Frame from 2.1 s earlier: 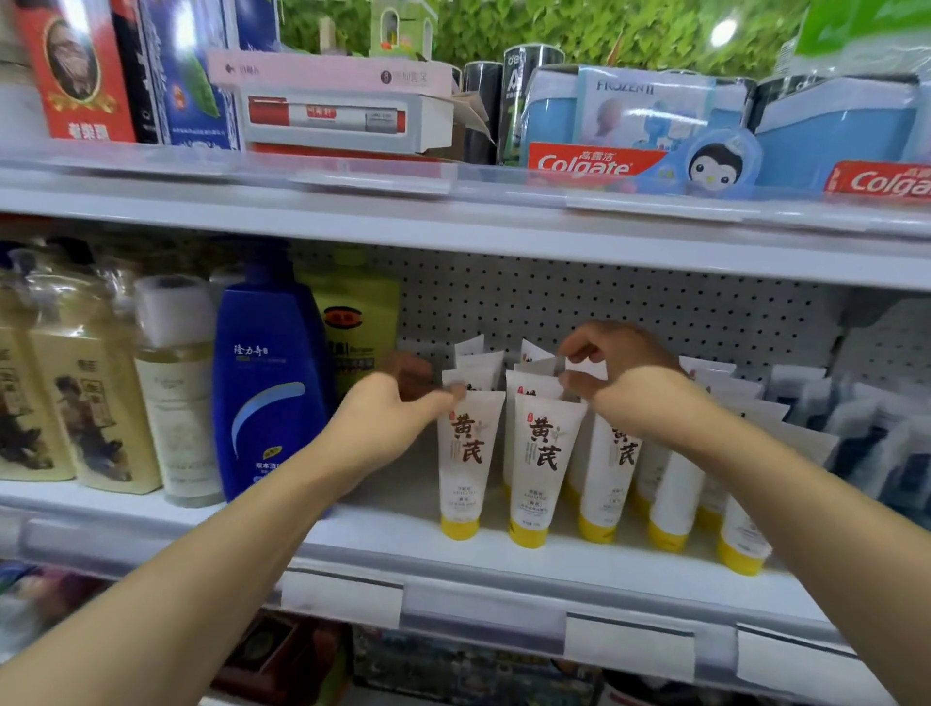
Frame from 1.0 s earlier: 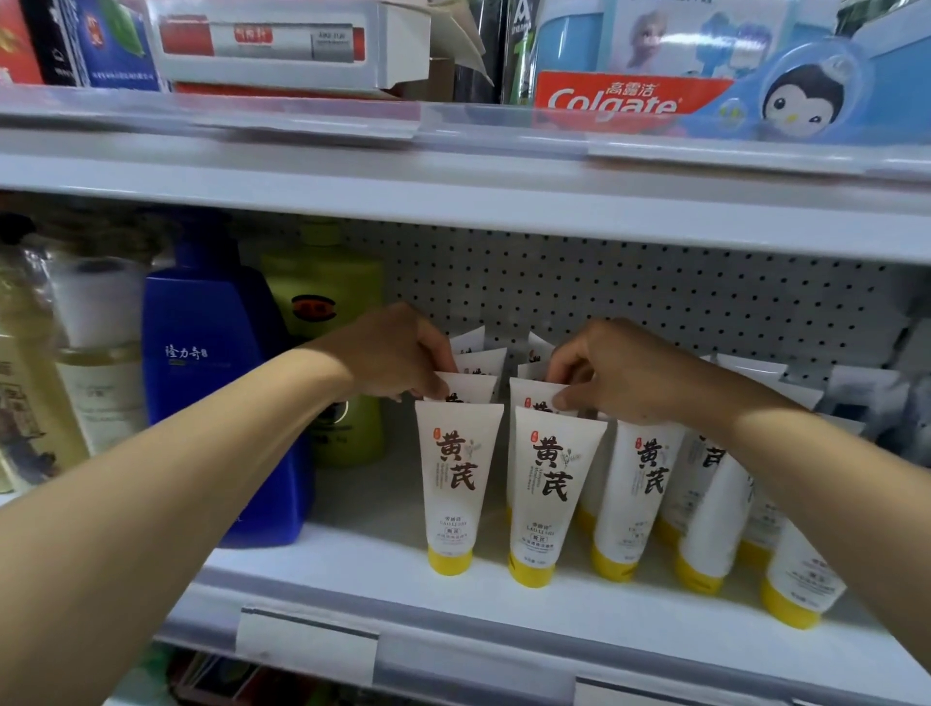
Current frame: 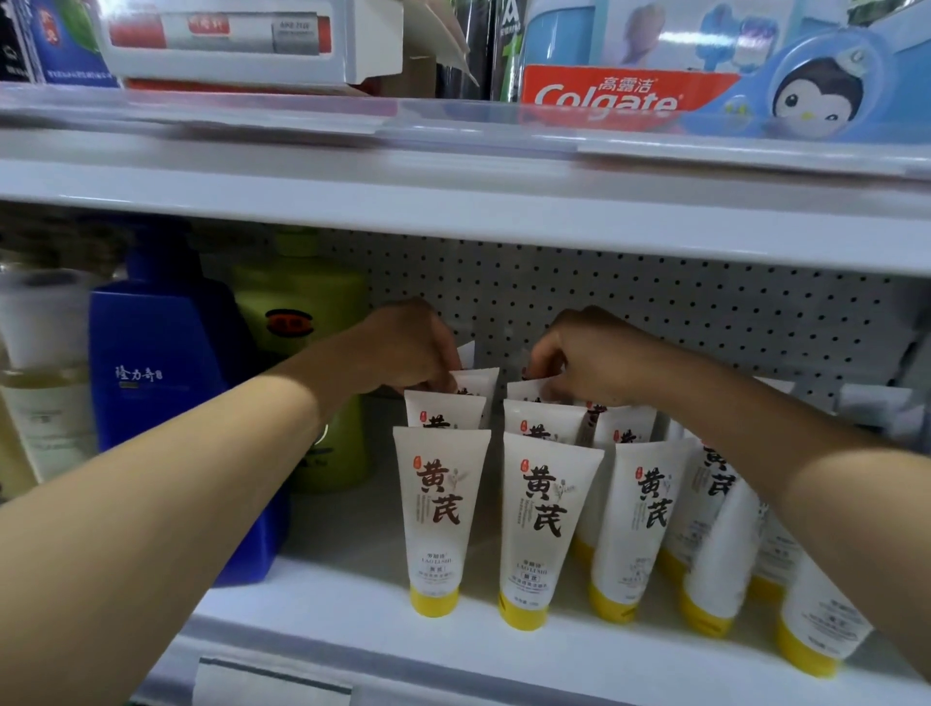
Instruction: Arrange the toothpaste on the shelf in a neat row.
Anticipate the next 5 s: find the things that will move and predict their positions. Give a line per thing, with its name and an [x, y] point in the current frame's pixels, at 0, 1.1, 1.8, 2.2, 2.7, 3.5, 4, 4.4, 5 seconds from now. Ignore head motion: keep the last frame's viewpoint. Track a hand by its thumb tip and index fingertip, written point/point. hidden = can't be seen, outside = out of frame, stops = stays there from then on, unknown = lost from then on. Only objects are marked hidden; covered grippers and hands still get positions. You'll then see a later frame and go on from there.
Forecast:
left hand: [462, 384]/[467, 375] [458, 362]/[446, 352] [448, 359]/[445, 347] [449, 359]/[447, 347] [447, 352]/[450, 331] [449, 392]/[454, 382] [446, 388]/[453, 376] [453, 361]/[452, 346] [436, 377]/[446, 368]
right hand: [534, 392]/[527, 387] [534, 360]/[562, 367] [521, 364]/[524, 366] [522, 363]/[525, 368] [540, 349]/[522, 337] [528, 393]/[536, 394] [546, 369]/[532, 357] [539, 409]/[531, 405] [534, 424]/[536, 427]

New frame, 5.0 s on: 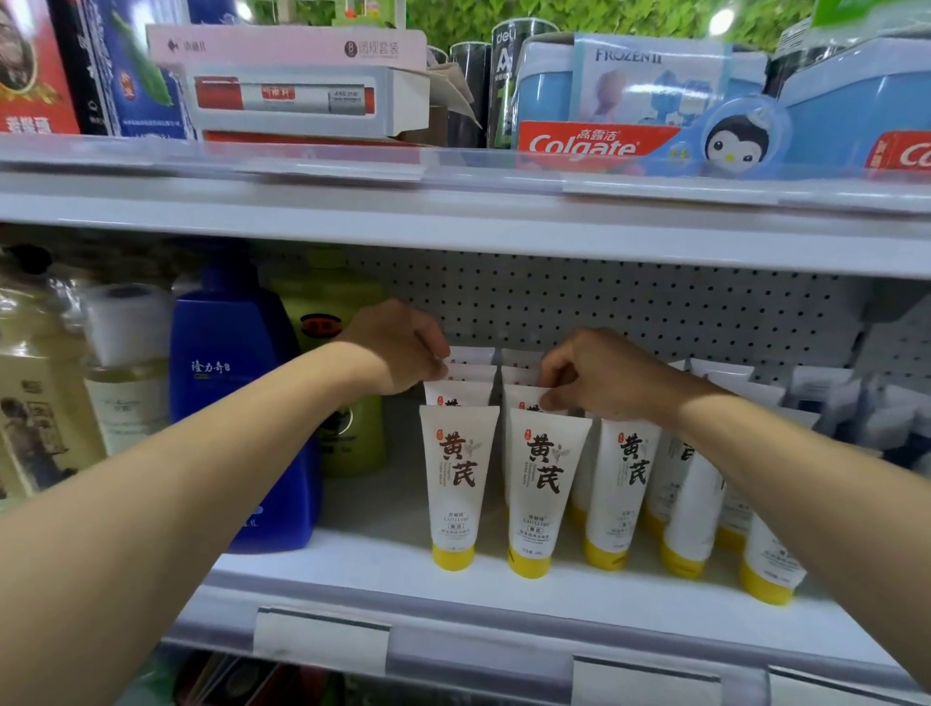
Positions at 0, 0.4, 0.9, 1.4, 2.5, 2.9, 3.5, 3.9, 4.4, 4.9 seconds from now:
white tube with yellow cap: hidden hidden [684, 402] [684, 402] [684, 402] [713, 413] [704, 413] stops
left hand: [450, 367]/[458, 359] [494, 369]/[505, 361] [639, 423]/[621, 407] [617, 437]/[619, 431] [709, 388]/[713, 379] [704, 410]/[705, 411] [638, 375]/[632, 373] [617, 417]/[620, 409] [601, 361]/[612, 350] [604, 381]/[605, 377]
right hand: [534, 404]/[535, 405] [616, 359]/[582, 352] [724, 437]/[691, 417] [707, 436]/[691, 426] [778, 409]/[762, 399] [771, 418]/[775, 418] [764, 370]/[739, 366] [710, 363]/[684, 361] [666, 387]/[659, 383] [720, 348]/[696, 349]

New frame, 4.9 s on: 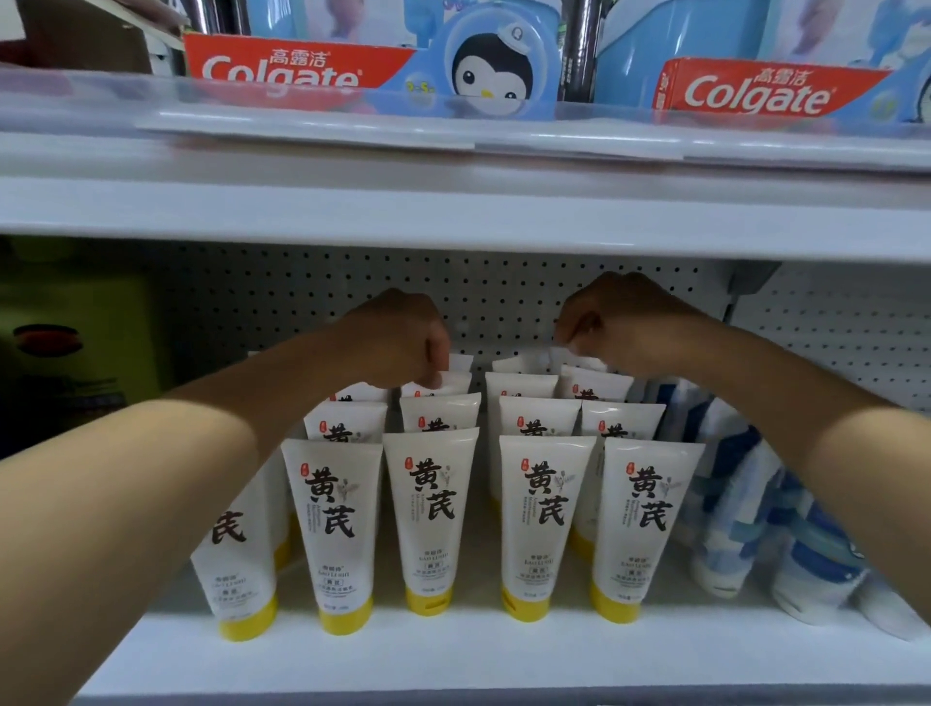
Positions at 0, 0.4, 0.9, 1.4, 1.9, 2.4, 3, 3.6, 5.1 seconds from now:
white tube with yellow cap: [511, 364] [511, 364] [511, 364] [498, 360] [500, 361] [538, 364] stops
white tube with yellow cap: [575, 358] [575, 358] [575, 358] [575, 358] [575, 358] [575, 358] [588, 361] [597, 361] [597, 361]
left hand: [443, 382]/[446, 377] [448, 365]/[455, 367] [439, 358]/[446, 350] [433, 366]/[434, 356] [433, 364]/[438, 352] [478, 346]/[486, 335] [504, 348]/[515, 336] [541, 370]/[533, 376] [505, 356]/[518, 368]
right hand: [567, 335]/[546, 338] [590, 395]/[601, 386] [557, 335]/[546, 326] [511, 367]/[533, 365] [511, 366]/[531, 365] [588, 323]/[560, 316] [597, 354]/[584, 353] [610, 335]/[594, 336] [604, 390]/[593, 382]

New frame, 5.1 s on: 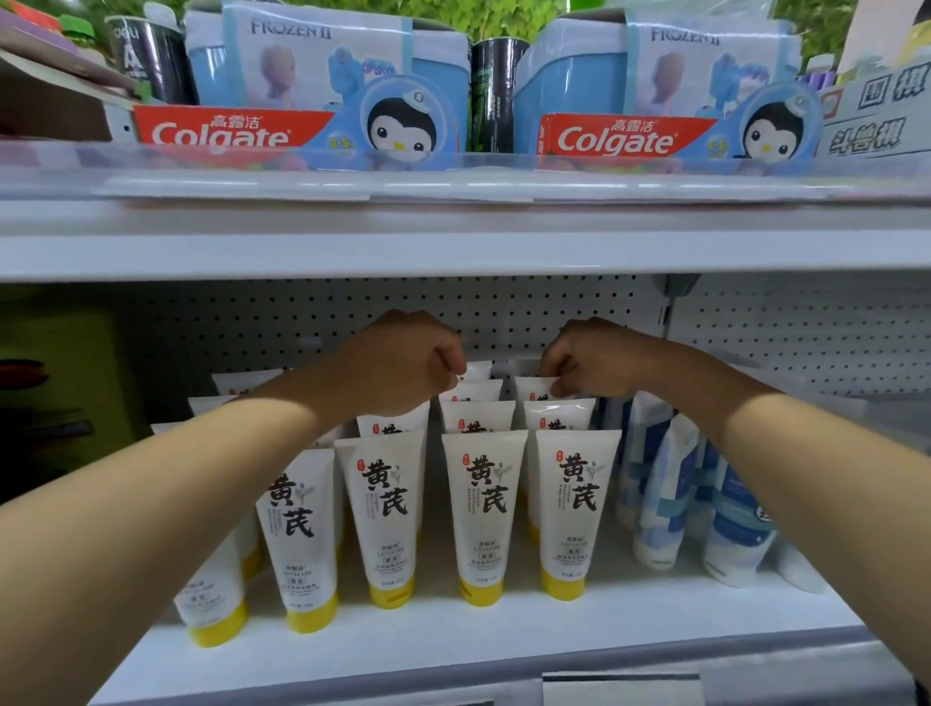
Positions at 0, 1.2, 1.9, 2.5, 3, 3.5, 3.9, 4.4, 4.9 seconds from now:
white tube with blue label: [742, 512] [742, 512] [757, 498] [744, 498] stops
white tube with blue label: [801, 568] [801, 568] [801, 568] [829, 497] stops
white tube with blue label: hidden [654, 395] [654, 395] [654, 395] [654, 395] [654, 397] [636, 402] stops
white tube with blue label: hidden hidden hidden [894, 407] [894, 407] [894, 407] [894, 407] [894, 407] [812, 401]
white tube with blue label: hidden hidden hidden [646, 369] [646, 369] [646, 369] [646, 369] [646, 369] [670, 372]
left hand: [450, 365]/[464, 375] [682, 426]/[658, 399] [678, 439]/[668, 424] [690, 437]/[683, 416] [680, 383]/[679, 381] [655, 407]/[636, 392] [630, 406]/[617, 395] [649, 358]/[648, 358] [677, 351]/[675, 356]
right hand: [546, 390]/[537, 384] [812, 396]/[770, 367] [754, 450]/[766, 450] [842, 405]/[838, 409] [848, 459]/[900, 459] [784, 367]/[754, 359] [713, 407]/[710, 404] [745, 346]/[738, 350] [792, 407]/[807, 408]

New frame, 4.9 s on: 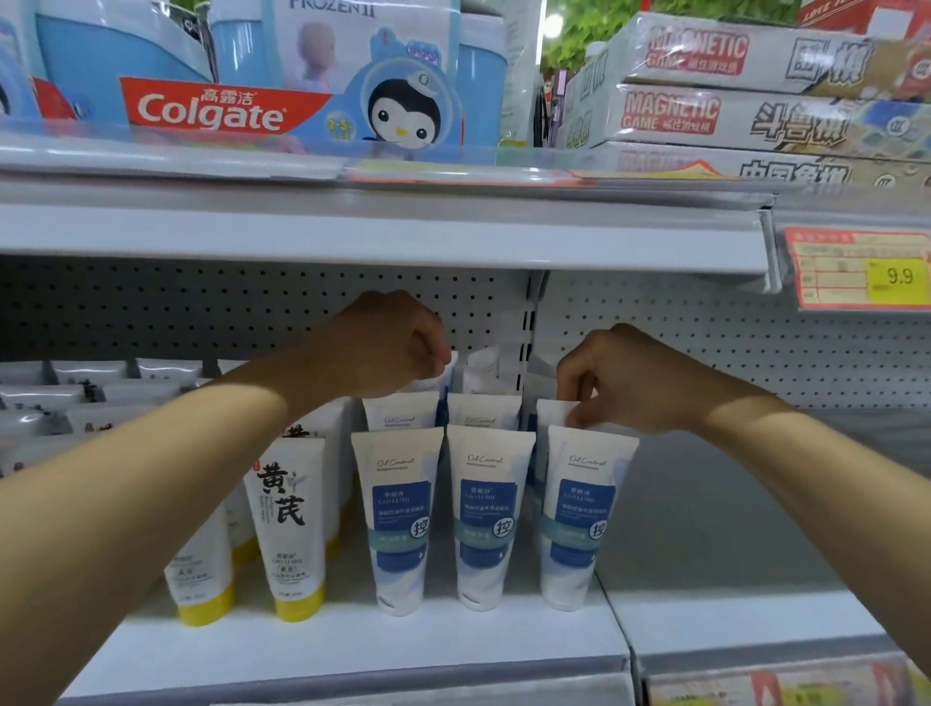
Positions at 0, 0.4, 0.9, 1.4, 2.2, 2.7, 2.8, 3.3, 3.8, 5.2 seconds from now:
white tube with blue label: [433, 377] [424, 381] [424, 381] [424, 381] [424, 381] [424, 381] [424, 381] [426, 377] [418, 383] [412, 383]
left hand: [443, 355]/[451, 361] [458, 348]/[478, 354] [447, 350]/[457, 344] [462, 352]/[477, 345] [498, 394]/[491, 391] [487, 384]/[495, 379] [485, 381]/[493, 376] [422, 383]/[412, 373] [406, 382]/[405, 377] [410, 369]/[410, 354]
right hand: [564, 419]/[570, 420] [578, 336]/[568, 341] [537, 362]/[559, 369] [544, 353]/[541, 357] [544, 395]/[564, 405] [553, 395]/[561, 397] [552, 396]/[561, 401] [526, 342]/[523, 336] [507, 328]/[494, 330] [478, 364]/[493, 371]

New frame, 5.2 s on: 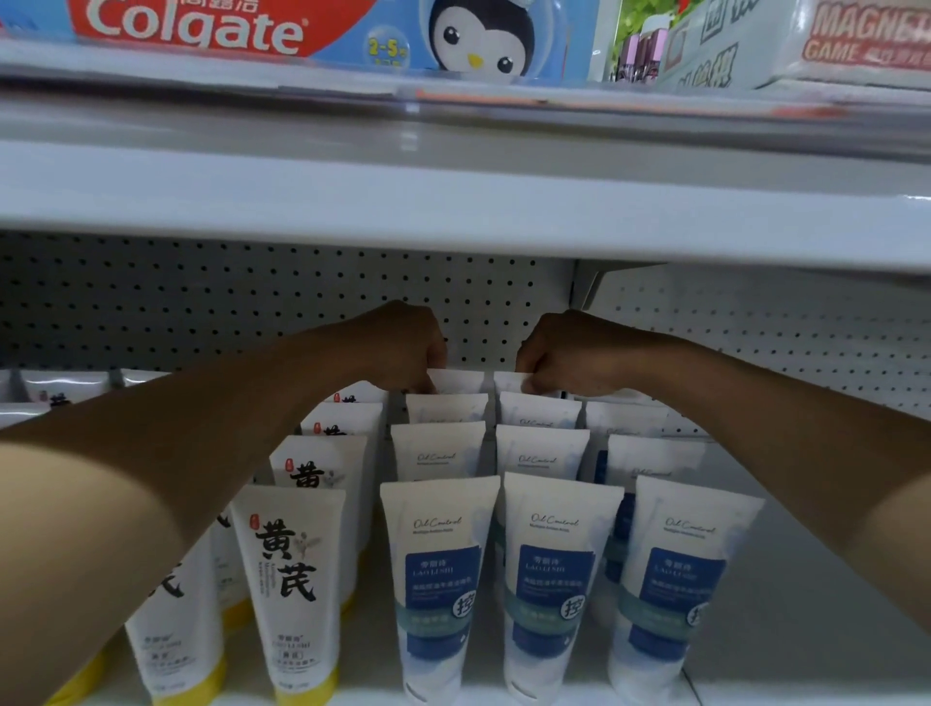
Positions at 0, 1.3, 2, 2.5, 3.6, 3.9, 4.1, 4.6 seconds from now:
white tube with blue label: [623, 397] hidden [601, 390] [601, 389] hidden hidden hidden hidden
left hand: [441, 387]/[439, 368] [434, 381]/[438, 361] [441, 392]/[434, 386] [440, 389]/[436, 384] [444, 406]/[443, 393] [439, 416]/[434, 405] stops
right hand: [522, 383]/[539, 392] [535, 376]/[520, 378] [612, 389]/[596, 386] [611, 392]/[603, 394] [553, 390]/[542, 381] [536, 421]/[540, 423] stops

